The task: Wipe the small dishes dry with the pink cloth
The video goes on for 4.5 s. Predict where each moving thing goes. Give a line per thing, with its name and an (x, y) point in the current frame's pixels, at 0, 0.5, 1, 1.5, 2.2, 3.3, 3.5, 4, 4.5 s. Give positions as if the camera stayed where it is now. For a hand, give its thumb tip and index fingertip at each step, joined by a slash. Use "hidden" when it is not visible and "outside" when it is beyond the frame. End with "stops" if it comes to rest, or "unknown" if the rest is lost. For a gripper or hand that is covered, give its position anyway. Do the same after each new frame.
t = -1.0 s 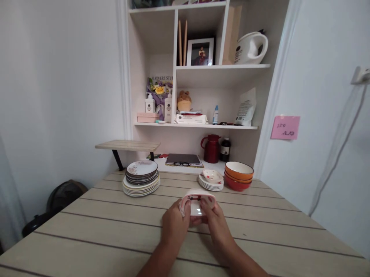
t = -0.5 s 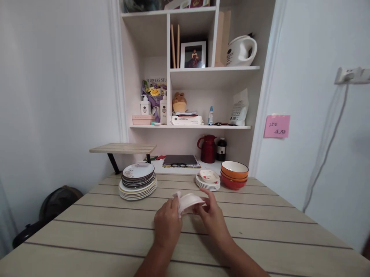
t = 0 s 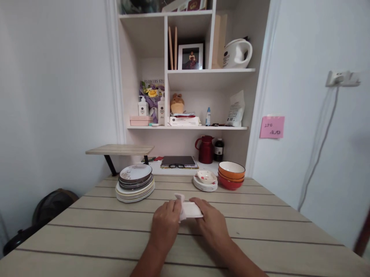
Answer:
pale pink cloth: (180, 206) (176, 206) (174, 208) (181, 209) (175, 211) (176, 210) (173, 210) (179, 213) (177, 212)
left hand: (172, 211)/(179, 203) (174, 208)/(177, 207) (177, 205)/(179, 207) (171, 215)/(180, 207) (179, 205)/(180, 210) (180, 205)/(182, 211) (178, 206)/(179, 212) (176, 214)/(181, 212) (179, 210)/(180, 213)
right hand: (200, 216)/(189, 202) (192, 207)/(188, 215) (194, 203)/(190, 205) (195, 214)/(187, 211) (195, 203)/(191, 200) (194, 206)/(191, 201) (192, 204)/(190, 200) (195, 209)/(191, 203) (196, 205)/(193, 201)

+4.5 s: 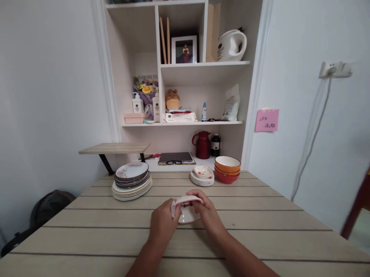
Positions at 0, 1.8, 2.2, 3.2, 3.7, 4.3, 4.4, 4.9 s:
pale pink cloth: (174, 208) (162, 201) (177, 196) (185, 205) (184, 204) (184, 204) (187, 206) (183, 202)
left hand: (175, 206)/(177, 209) (158, 191)/(158, 195) (182, 207)/(179, 191) (186, 217)/(191, 211) (180, 210)/(181, 207) (178, 208)/(179, 206) (183, 213)/(185, 211) (175, 206)/(178, 206)
right hand: (192, 200)/(189, 197) (192, 194)/(186, 197) (192, 193)/(184, 196) (192, 194)/(184, 194) (193, 191)/(185, 193) (192, 192)/(181, 193) stops

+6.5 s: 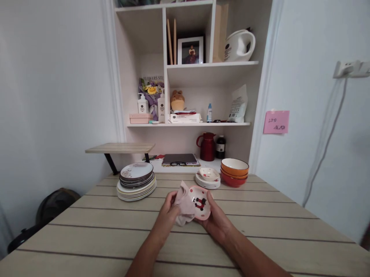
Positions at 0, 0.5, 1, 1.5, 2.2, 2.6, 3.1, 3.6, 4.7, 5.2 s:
small pink-rimmed square cartoon dish: (198, 203) (204, 200) stops
pale pink cloth: (184, 205) (188, 220) (188, 218) (189, 220) (178, 222) (180, 222) (182, 220) (176, 221) (193, 229) (179, 213)
left hand: (181, 208)/(181, 194) (166, 200)/(161, 190) (181, 210)/(182, 201) (185, 211)/(187, 212) (164, 202)/(163, 198) (186, 222)/(184, 219) (181, 218)/(183, 218) (172, 208)/(172, 214) (192, 232)/(193, 229) (173, 221)/(183, 223)
right hand: (206, 191)/(194, 192) (212, 189)/(205, 188) (213, 189)/(205, 187) (212, 189)/(203, 187) (214, 188)/(207, 187) (212, 189)/(207, 187) stops

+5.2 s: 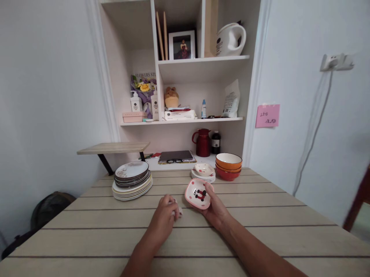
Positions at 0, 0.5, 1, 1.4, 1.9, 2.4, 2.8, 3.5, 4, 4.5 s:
small pink-rimmed square cartoon dish: (198, 195) (188, 210) (189, 208) (188, 208) (188, 207) (188, 208) (187, 207) (188, 208) (186, 207) (186, 212)
pale pink cloth: (176, 210) (188, 208) (189, 207) (189, 209) (188, 208) (189, 210) (190, 215) (187, 209) (184, 206) (187, 210)
left hand: (169, 218)/(178, 219) (182, 216)/(189, 194) (186, 216)/(191, 207) (189, 217)/(194, 218) (183, 214)/(189, 215) (196, 227)/(193, 208) (187, 223)/(195, 219) (183, 217)/(189, 216) (174, 209)/(178, 207) (178, 207)/(183, 202)
right hand: (204, 184)/(200, 183) (191, 194)/(184, 195) (194, 191)/(184, 191) (194, 191)/(182, 194) (195, 189)/(181, 195) (195, 189)/(181, 192) (194, 190)/(179, 196) (195, 189)/(181, 193) stops

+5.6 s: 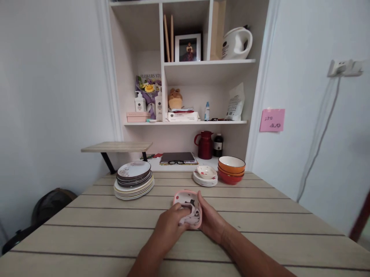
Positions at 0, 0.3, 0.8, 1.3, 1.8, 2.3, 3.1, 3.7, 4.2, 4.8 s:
pale pink cloth: (188, 213) (184, 205) (190, 213) (184, 206) (185, 208) (184, 207) (185, 208) (187, 208) (187, 213) (187, 212)
left hand: (188, 225)/(194, 217) (180, 211)/(181, 200) (183, 224)/(198, 213) (179, 212)/(185, 209) (179, 214)/(186, 211) (176, 218)/(187, 210) (177, 218)/(187, 211) (181, 211)/(187, 204) (181, 219)/(192, 208) (177, 220)/(188, 204)
right hand: (197, 191)/(182, 194) (196, 192)/(182, 194) (198, 191)/(181, 200) (197, 192)/(180, 197) (197, 192)/(181, 197) (196, 193)/(181, 197) (194, 198)/(184, 195) (192, 198)/(183, 194) stops

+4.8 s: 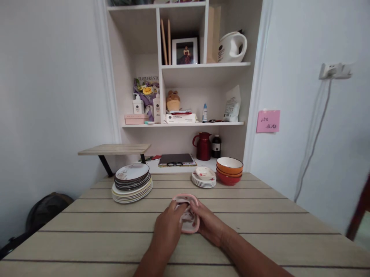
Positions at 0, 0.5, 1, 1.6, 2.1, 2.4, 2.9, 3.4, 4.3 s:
left hand: (176, 223)/(187, 206) (178, 225)/(189, 206) (179, 224)/(189, 206) (179, 224)/(189, 206) (179, 224)/(188, 206) (179, 224)/(189, 206) (179, 225)/(189, 206) (180, 227)/(193, 214) (186, 214)/(191, 211)
right hand: (190, 202)/(181, 199) (190, 202)/(181, 199) (190, 203)/(181, 199) (189, 203)/(181, 199) (189, 204)/(181, 199) (190, 203)/(181, 199) (191, 200)/(181, 199) (195, 195)/(179, 204) (193, 196)/(178, 201)

